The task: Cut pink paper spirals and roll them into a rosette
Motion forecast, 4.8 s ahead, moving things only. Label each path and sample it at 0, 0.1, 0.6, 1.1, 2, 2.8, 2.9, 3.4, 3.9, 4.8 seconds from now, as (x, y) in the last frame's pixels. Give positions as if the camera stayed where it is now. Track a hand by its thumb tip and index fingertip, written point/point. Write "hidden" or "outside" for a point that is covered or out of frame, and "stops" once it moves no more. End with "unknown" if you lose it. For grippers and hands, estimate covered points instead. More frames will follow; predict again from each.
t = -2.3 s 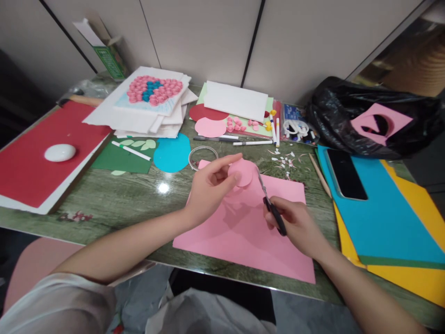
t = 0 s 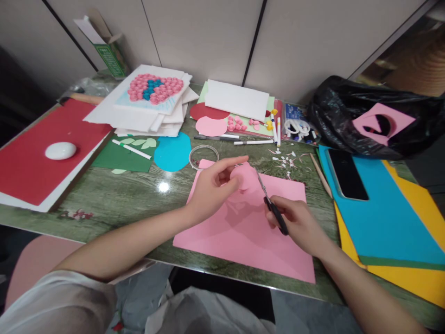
black-handled scissors: (270, 203) (270, 203) (270, 201) (275, 200) (325, 163) (276, 203) stops
pink paper circle cut into a spiral: (245, 177) (245, 177) (244, 175) (244, 174) (245, 169) (245, 167) (246, 167) (249, 173) stops
left hand: (241, 178)/(247, 160) (241, 177)/(245, 159) (242, 173)/(243, 161) (241, 173)/(243, 161) (241, 171)/(238, 163) (242, 171)/(237, 169) (244, 173)/(239, 169) (248, 180)/(243, 173) (248, 180)/(243, 173) (244, 176)/(240, 169)
right hand: (266, 214)/(274, 223) (268, 214)/(274, 223) (265, 212)/(273, 220) (269, 206)/(276, 216) (332, 158)/(321, 174) (271, 209)/(278, 223) (270, 209)/(277, 222) (265, 208)/(270, 219) (264, 208)/(273, 221) (265, 209)/(275, 223)

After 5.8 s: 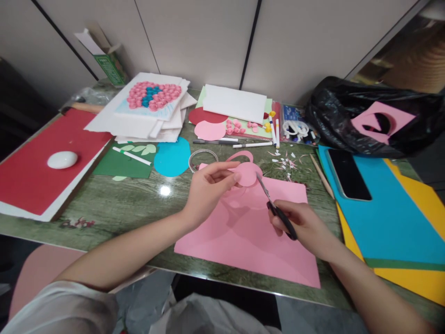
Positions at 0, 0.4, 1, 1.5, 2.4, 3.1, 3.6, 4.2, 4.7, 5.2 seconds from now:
black-handled scissors: (274, 207) (274, 208) (273, 209) (275, 210) (274, 208) (276, 210) (279, 210) (281, 214) (280, 210) (277, 209)
pink paper circle cut into a spiral: (247, 173) (250, 179) (247, 179) (244, 181) (249, 180) (249, 181) (248, 183) (247, 186) (249, 182) (251, 181)
left hand: (240, 176)/(239, 166) (244, 183)/(245, 172) (241, 180)/(244, 170) (238, 177)/(246, 170) (246, 187)/(248, 172) (246, 185)/(251, 173) (243, 186)/(253, 174) (240, 189)/(257, 179) (245, 187)/(250, 170) (248, 189)/(252, 173)
right hand: (265, 218)/(279, 229) (267, 218)/(278, 226) (277, 221)/(280, 228) (273, 221)/(281, 231) (266, 219)/(277, 228) (266, 219)/(279, 229) (277, 221)/(290, 231) (280, 223)/(295, 234) (277, 220)/(290, 230) (268, 219)/(280, 227)

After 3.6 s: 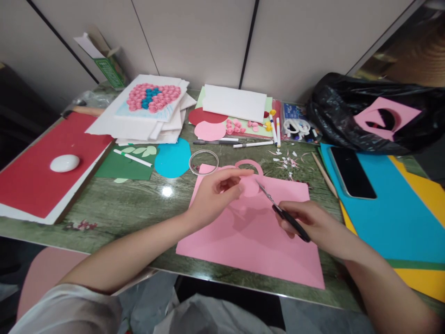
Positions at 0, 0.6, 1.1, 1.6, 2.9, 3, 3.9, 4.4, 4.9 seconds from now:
left hand: (244, 187)/(254, 175) (241, 189)/(258, 179) (246, 188)/(251, 170) (249, 190)/(252, 173) (242, 193)/(258, 178) (242, 194)/(258, 181) (248, 187)/(246, 168) (250, 193)/(254, 176) (249, 192)/(249, 170)
right hand: (279, 221)/(292, 231) (282, 223)/(298, 235) (279, 220)/(293, 231) (270, 220)/(282, 228) (278, 221)/(294, 231) (279, 224)/(295, 232) (271, 218)/(285, 230) (268, 223)/(281, 228) (272, 221)/(282, 229)

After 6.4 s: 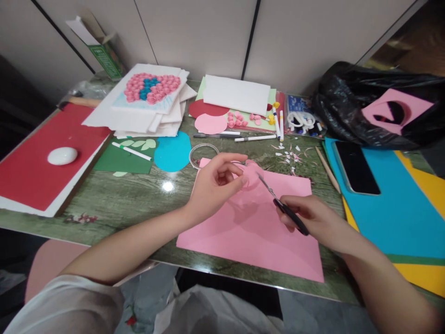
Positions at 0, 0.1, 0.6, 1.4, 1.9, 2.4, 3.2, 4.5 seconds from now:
black-handled scissors: (281, 205) (280, 205) (281, 206) (281, 207) (284, 208) (287, 203) (277, 205) (290, 197)
pink paper circle cut into a spiral: (250, 176) (250, 176) (252, 179) (250, 179) (251, 180) (248, 175) (245, 174) (262, 203)
left hand: (248, 178)/(246, 160) (247, 178)/(246, 165) (249, 181)/(253, 172) (244, 182)/(257, 175) (245, 184)/(258, 177) (244, 175)/(248, 169) (243, 172)/(237, 179) (267, 197)/(258, 199)
right hand: (279, 215)/(292, 226) (279, 215)/(291, 226) (274, 218)/(286, 226) (276, 216)/(292, 225) (280, 217)/(299, 225) (279, 214)/(289, 217) (271, 220)/(284, 223) (265, 209)/(272, 201)

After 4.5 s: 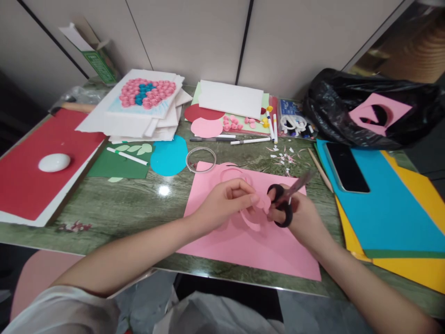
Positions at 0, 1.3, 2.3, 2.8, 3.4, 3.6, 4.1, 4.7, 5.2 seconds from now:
black-handled scissors: (285, 198) (285, 194) (272, 207) (273, 209) (272, 208) (273, 207) stops
pink paper circle cut into a spiral: (259, 204) (257, 198) (238, 181) stops
left hand: (263, 198)/(254, 201) (259, 203)/(253, 199) (243, 184)/(243, 167) (244, 187)/(245, 171) (245, 187)/(246, 171) (244, 185)/(245, 173) (243, 179)/(244, 170) (244, 184)/(248, 175) (239, 178)/(243, 169)
right hand: (262, 211)/(269, 203) (262, 204)/(268, 197) (263, 219)/(275, 225) (264, 221)/(279, 229) stops

